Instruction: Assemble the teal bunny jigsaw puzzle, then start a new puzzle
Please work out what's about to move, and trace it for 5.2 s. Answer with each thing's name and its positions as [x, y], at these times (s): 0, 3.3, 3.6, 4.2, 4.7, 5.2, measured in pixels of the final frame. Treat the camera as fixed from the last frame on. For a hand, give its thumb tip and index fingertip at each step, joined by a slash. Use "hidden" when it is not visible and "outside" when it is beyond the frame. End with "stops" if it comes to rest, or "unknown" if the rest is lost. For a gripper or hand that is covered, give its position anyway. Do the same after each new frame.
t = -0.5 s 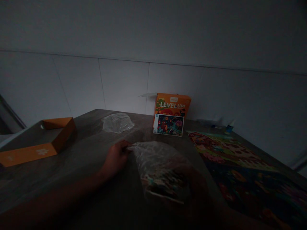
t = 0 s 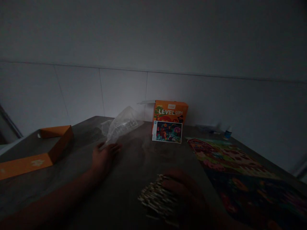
bubble wrap bag: [124, 124] [136, 129] stops
stack of jigsaw puzzle pieces: [158, 199] [149, 178] [151, 180] [151, 180] [153, 176] [150, 177]
left hand: [112, 146]/[105, 139] [153, 194]/[155, 157] [152, 199]/[154, 164] [151, 197]/[149, 155] [144, 180]/[150, 158] [144, 174]/[149, 161]
right hand: [162, 215]/[163, 187] [149, 195]/[147, 162] [152, 202]/[152, 161] [152, 202]/[149, 163] [153, 183]/[153, 160] [158, 178]/[153, 162]

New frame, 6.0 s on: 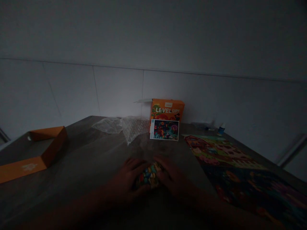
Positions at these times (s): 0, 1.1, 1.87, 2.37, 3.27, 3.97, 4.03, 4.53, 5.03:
stack of jigsaw puzzle pieces: [148, 176] [145, 185] stops
puzzle reference picture cards: [165, 130] [159, 135] [151, 150] [151, 151] [151, 145] [152, 143] [153, 144] [152, 145] [154, 155]
left hand: [150, 188]/[153, 166] [138, 154]/[140, 152] [139, 156]/[138, 148] [138, 155]/[136, 147] [135, 156]/[129, 143] [136, 156]/[133, 152] [136, 155]/[133, 154] [134, 151]/[135, 157] [138, 161]/[137, 148]
right hand: [158, 171]/[153, 157] [173, 145]/[169, 143] [172, 146]/[170, 140] [166, 150]/[163, 139] [165, 150]/[162, 146] [167, 147]/[164, 143] [167, 146]/[165, 143] [167, 148]/[166, 145] unknown

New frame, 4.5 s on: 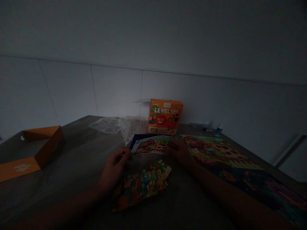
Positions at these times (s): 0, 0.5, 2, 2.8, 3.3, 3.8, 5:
puzzle reference picture cards: [151, 144] [153, 155] [155, 163] [162, 155] [162, 154] hidden [163, 140]
left hand: [132, 151]/[133, 157] [135, 161]/[135, 148] [137, 155]/[137, 150] [140, 162]/[141, 150] [140, 161]/[141, 152] [139, 159]/[140, 151] [140, 165]/[142, 159]

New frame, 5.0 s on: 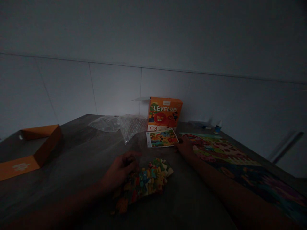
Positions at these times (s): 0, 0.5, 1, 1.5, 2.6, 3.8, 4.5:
puzzle reference picture cards: [162, 138] [158, 142] [158, 137] [157, 136] [164, 133] stops
left hand: [140, 163]/[142, 156] [139, 163]/[142, 159] [141, 164]/[142, 161] [140, 164]/[143, 161] [139, 164]/[140, 159] [139, 167]/[141, 165] [140, 168]/[143, 172]
right hand: [175, 143]/[174, 139] [174, 144]/[171, 140] [174, 142]/[174, 143] [175, 136]/[176, 139] [174, 140]/[175, 144] stops

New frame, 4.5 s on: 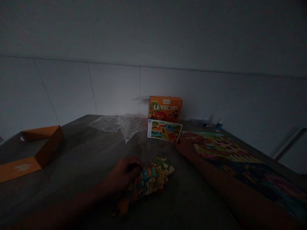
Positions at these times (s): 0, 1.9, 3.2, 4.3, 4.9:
stack of jigsaw puzzle pieces: [147, 180] [147, 180] [147, 180] [147, 174] [149, 172]
left hand: [141, 167]/[144, 170] [140, 169]/[144, 172] [142, 168]/[145, 168] [142, 174]/[143, 170] [142, 174]/[144, 170]
right hand: [174, 141]/[176, 142] [180, 134]/[176, 141] [153, 156]/[153, 156] [157, 151]/[157, 156] [158, 146]/[163, 153]

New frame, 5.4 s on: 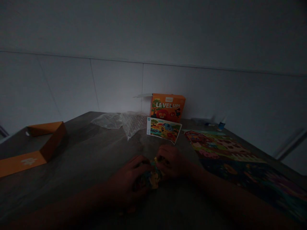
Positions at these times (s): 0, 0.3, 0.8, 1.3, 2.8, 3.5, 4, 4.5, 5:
stack of jigsaw puzzle pieces: [151, 176] [150, 174] [150, 171] [149, 169] [150, 168] [150, 168] [149, 167] [148, 164] [148, 162]
left hand: [148, 190]/[156, 173] [147, 184]/[153, 169] [146, 172]/[150, 165] [145, 170]/[147, 165] [142, 175]/[143, 173] [142, 174]/[143, 172] [142, 171]/[140, 174] [144, 171]/[145, 161] [143, 168]/[144, 156]
right hand: [157, 165]/[158, 162] [156, 160]/[155, 160] [155, 174]/[149, 159] [155, 171]/[149, 158] [155, 166]/[149, 159] [154, 166]/[149, 159] [154, 165]/[149, 158] [154, 164]/[150, 155] [156, 159]/[152, 153]

